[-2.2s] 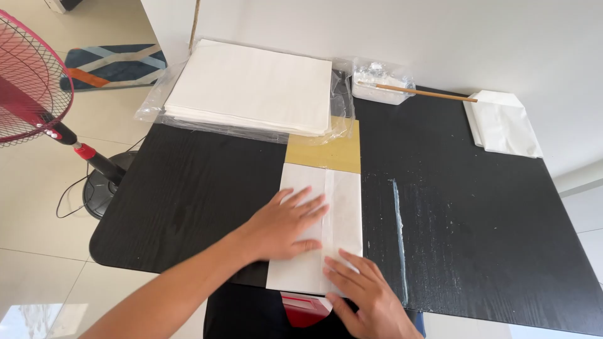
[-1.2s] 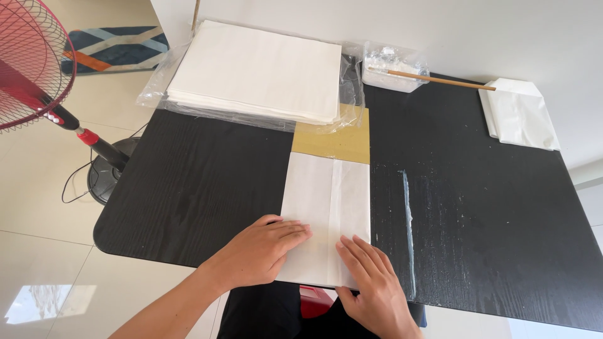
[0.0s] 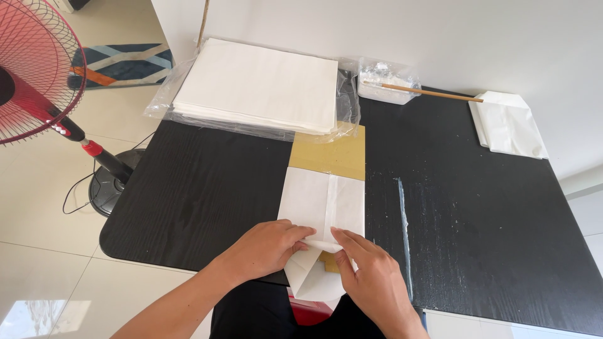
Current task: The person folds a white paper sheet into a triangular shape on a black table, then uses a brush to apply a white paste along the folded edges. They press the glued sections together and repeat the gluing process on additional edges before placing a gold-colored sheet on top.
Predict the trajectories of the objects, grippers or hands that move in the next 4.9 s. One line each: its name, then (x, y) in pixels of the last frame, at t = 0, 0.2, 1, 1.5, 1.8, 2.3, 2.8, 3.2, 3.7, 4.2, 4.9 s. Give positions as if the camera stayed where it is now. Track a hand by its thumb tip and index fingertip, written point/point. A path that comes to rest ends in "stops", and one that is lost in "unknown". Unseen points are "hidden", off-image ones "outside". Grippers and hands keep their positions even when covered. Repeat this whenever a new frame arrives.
left hand: (303, 246)/(312, 232) (304, 245)/(313, 234) (301, 232)/(311, 218) (291, 246)/(292, 236) (288, 245)/(292, 225) (296, 243)/(299, 223) (306, 238)/(319, 231) (310, 241)/(322, 229) (312, 242)/(322, 228) (310, 248)/(321, 226) (315, 305)/(322, 220)
right hand: (341, 254)/(332, 230) (338, 251)/(327, 230) (363, 247)/(353, 231) (355, 257)/(348, 246) (358, 256)/(355, 249) (351, 255)/(350, 242) (343, 247)/(341, 232) (342, 248)/(339, 232) (341, 251)/(335, 221) (333, 259)/(329, 225) (313, 306)/(325, 221)

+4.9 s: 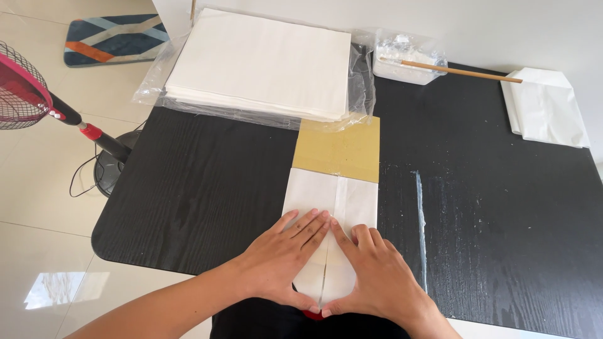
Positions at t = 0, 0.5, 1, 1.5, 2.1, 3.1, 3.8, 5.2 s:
folded white paper sheet: (329, 237) (331, 222) (337, 211) (337, 211) (337, 209) (337, 212) (338, 212) (339, 205)
gold cardboard sheet: (337, 148) (339, 137) (342, 128) (341, 126) (342, 124) (343, 127) (342, 126) (343, 122)
left hand: (322, 311)/(330, 224) (325, 286)/(331, 200) (330, 278)/(337, 186) (332, 283)/(338, 187) (335, 285)/(336, 187) (313, 255)/(317, 200) (308, 252)/(311, 209) (324, 208)/(321, 203)
right hand: (319, 315)/(334, 222) (336, 283)/(337, 203) (340, 271)/(345, 192) (334, 286)/(345, 193) (334, 286)/(341, 189) (355, 261)/(357, 210) (359, 259)/(357, 213) (362, 211)/(357, 207)

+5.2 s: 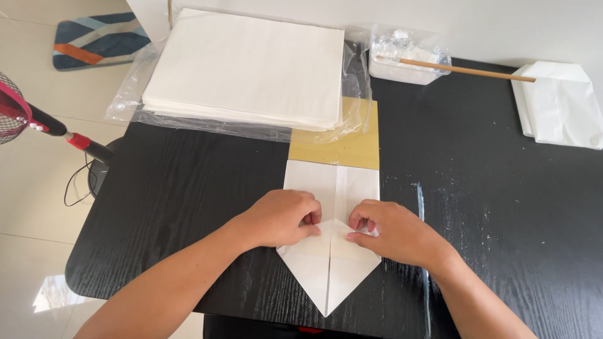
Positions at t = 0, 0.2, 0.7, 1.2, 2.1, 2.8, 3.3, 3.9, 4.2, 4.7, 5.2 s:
wooden glue brush: (456, 69) (456, 69) (456, 69) (456, 69) (456, 69) (456, 69) (460, 65) (480, 64) (497, 59) (491, 64) (457, 150)
left hand: (315, 233)/(311, 227) (315, 232)/(311, 231) (316, 234)/(312, 231) (314, 235)/(314, 242) (327, 249)/(322, 242) (325, 259)/(325, 245) (325, 260)/(325, 246) (325, 260)/(325, 244) (325, 249)/(327, 236) (322, 234)/(316, 225) (321, 220)/(312, 226)
right hand: (355, 238)/(350, 231) (350, 234)/(348, 232) (351, 233)/(351, 236) (354, 242)/(336, 244) (340, 248)/(342, 240) (405, 151)/(412, 143) (485, 58)/(476, 60) (499, 53)/(489, 63) (524, 49)/(508, 59) (540, 48)/(514, 70) (470, 141)/(459, 132)

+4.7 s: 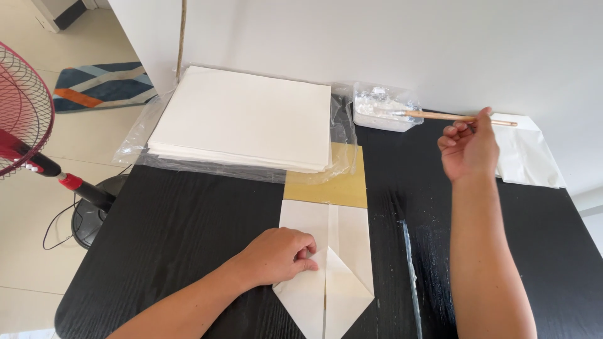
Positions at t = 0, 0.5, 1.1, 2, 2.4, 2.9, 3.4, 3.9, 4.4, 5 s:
wooden glue brush: (452, 118) (428, 191) (413, 212) (410, 219) (419, 219) (420, 218) (424, 221) (428, 218) (413, 219) (435, 221)
left hand: (315, 269)/(309, 260) (314, 255)/(306, 261) (311, 262)/(318, 246) (310, 258)/(315, 251) (310, 259)/(309, 258) stops
right hand: (487, 107)/(470, 124) (440, 181)/(430, 173) (410, 214)/(407, 222) (399, 223)/(398, 227) (411, 223)/(408, 228) (406, 222)/(404, 225) (416, 224)/(411, 230) (415, 221)/(410, 225) (404, 226)/(398, 231) (433, 221)/(427, 224)

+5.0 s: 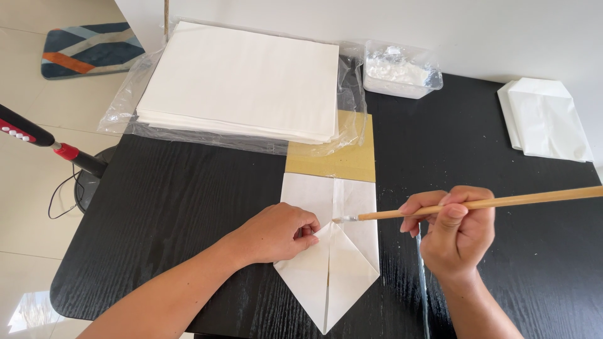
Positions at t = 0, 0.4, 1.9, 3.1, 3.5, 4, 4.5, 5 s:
wooden glue brush: (464, 205) (461, 205) (450, 207) (422, 217) (430, 218) (421, 220) (429, 222) (441, 220)
left hand: (315, 241)/(313, 240) (316, 239)/(313, 242) (312, 236)/(310, 243) (304, 261)/(321, 222) (304, 262)/(321, 221) (305, 262)/(321, 218) (305, 262)/(320, 213) (305, 261)/(320, 210)
right hand: (457, 204)/(448, 206) (438, 205)/(433, 208) (434, 211)/(420, 212) (409, 220)/(404, 221) (413, 221)/(406, 222) (407, 225)/(399, 226) (413, 228)/(405, 227) (423, 223)/(414, 222)

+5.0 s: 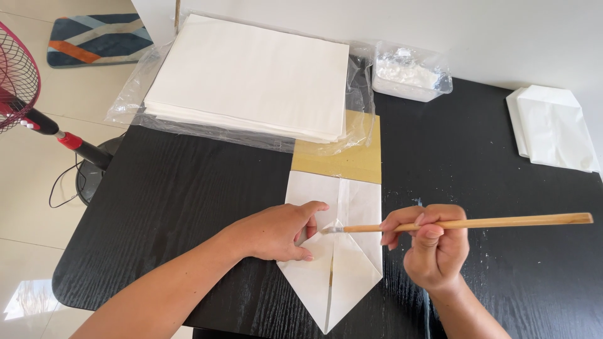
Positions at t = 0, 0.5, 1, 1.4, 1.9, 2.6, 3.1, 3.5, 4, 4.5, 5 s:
wooden glue brush: (452, 224) (454, 220) (469, 215) (463, 217) (436, 219) (464, 219) (447, 218) (441, 220) (463, 224) (456, 221) (464, 225)
right hand: (433, 227)/(423, 225) (436, 222)/(425, 222) (448, 218)/(437, 217) (444, 219)/(433, 218) (427, 221)/(415, 224) (452, 223)/(435, 225) (429, 225)/(417, 226) (427, 225)/(416, 227) (439, 228)/(427, 224) (436, 224)/(424, 223) (451, 227)/(435, 225)

